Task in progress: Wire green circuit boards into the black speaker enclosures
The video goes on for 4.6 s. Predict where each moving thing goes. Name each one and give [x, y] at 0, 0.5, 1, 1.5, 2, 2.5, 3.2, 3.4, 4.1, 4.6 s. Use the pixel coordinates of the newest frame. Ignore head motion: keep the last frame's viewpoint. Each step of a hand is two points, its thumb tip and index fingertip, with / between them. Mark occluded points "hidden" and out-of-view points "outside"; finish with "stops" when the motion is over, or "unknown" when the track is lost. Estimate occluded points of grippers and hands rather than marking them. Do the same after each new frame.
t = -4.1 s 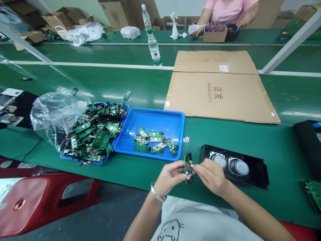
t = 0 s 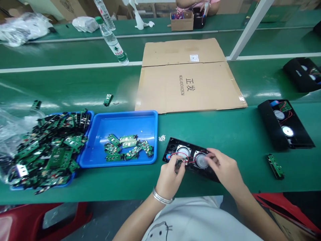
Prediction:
left hand: [183, 163]/[184, 160] [183, 164]/[183, 163] [180, 162]/[179, 160] [181, 163]/[179, 162] [180, 160]/[177, 159] [182, 160]/[180, 160] [183, 160]/[181, 162] [183, 160]/[182, 161] [183, 164]/[184, 164] [177, 159]/[174, 162]
right hand: [205, 159]/[204, 153] [210, 149]/[207, 149] [204, 159]/[201, 159] [189, 156]/[191, 153] [195, 153]/[192, 151] [189, 159]/[191, 165] [189, 158]/[192, 167] [189, 158]/[191, 166] [188, 162]/[186, 160] [198, 175]/[194, 149]

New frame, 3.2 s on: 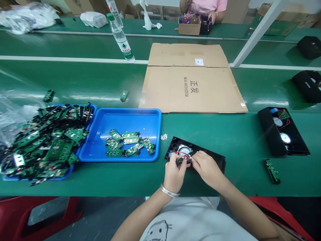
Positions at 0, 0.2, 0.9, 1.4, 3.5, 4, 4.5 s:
black speaker enclosure: [196, 156] [196, 156] [196, 156] [195, 157] hidden [270, 127] [270, 127]
green circuit board: [183, 161] [183, 160] [184, 160] [176, 158] [272, 111] stops
black speaker enclosure: [206, 25] [206, 25] [206, 25] [206, 25] [202, 164] [200, 161] [203, 163]
left hand: [186, 159]/[183, 161] [185, 158]/[184, 160] [186, 162]/[187, 163] [179, 158]/[177, 160] [174, 160]/[172, 151] unknown
right hand: [191, 158]/[193, 167] [191, 157]/[193, 165] [191, 161]/[188, 159] [198, 175]/[196, 149] unknown

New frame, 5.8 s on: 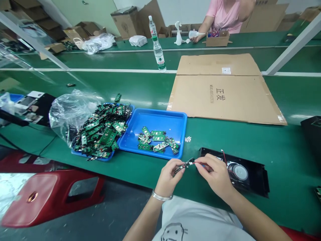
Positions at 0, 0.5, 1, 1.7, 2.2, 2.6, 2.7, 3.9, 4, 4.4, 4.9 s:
black speaker enclosure: [235, 172] [235, 172] [235, 172] [235, 172] [235, 172] [228, 167] [229, 168] [221, 160] stops
green circuit board: [182, 167] [185, 165] [187, 162] [189, 165] [190, 163] [199, 177] [209, 181] [208, 155] [209, 156] stops
left hand: [185, 169]/[184, 167] [187, 167]/[188, 161] [186, 162]/[184, 154] [189, 167]/[190, 158] [190, 169]/[192, 159] [199, 179]/[197, 171] [209, 184]/[209, 173] [209, 156]/[206, 150] [210, 156]/[206, 151] [210, 159]/[209, 152] [210, 159]/[210, 152]
right hand: [198, 163]/[196, 165] [196, 166]/[194, 170] [200, 167]/[199, 170] [197, 170]/[191, 171] [197, 169]/[192, 169] [242, 167]/[237, 168] [242, 173]/[236, 172] [218, 162]/[218, 161] [218, 160]/[220, 163] [220, 160]/[217, 162] [218, 160]/[213, 162]

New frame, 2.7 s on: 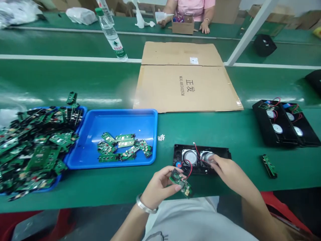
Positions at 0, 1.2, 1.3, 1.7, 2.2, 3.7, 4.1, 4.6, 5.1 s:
black speaker enclosure: [202, 160] [194, 155] [194, 155] [194, 155] [194, 155] [194, 155] [193, 155] [192, 156] [195, 154]
green circuit board: [181, 183] [181, 154] [181, 154] [182, 155] [183, 155] [186, 157] [175, 154] [174, 153] [183, 157]
left hand: [182, 187]/[181, 174] [181, 155]/[178, 149] [181, 155]/[178, 149] [183, 157]/[181, 151] [182, 158]/[182, 150] [183, 162]/[189, 156] [175, 158]/[176, 151] [176, 155]/[173, 153] [185, 158]/[181, 157]
right hand: [212, 163]/[208, 163] [190, 159]/[190, 157] [191, 157]/[192, 159] [192, 156]/[189, 159] [190, 157]/[187, 159] [190, 157]/[188, 159] [191, 149]/[191, 145] [201, 156]/[198, 158] [194, 158]/[192, 162]

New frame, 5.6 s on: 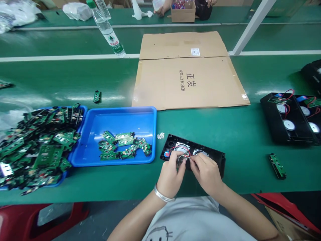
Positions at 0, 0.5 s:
right hand: [193, 160]/[190, 163] [190, 162]/[186, 154]

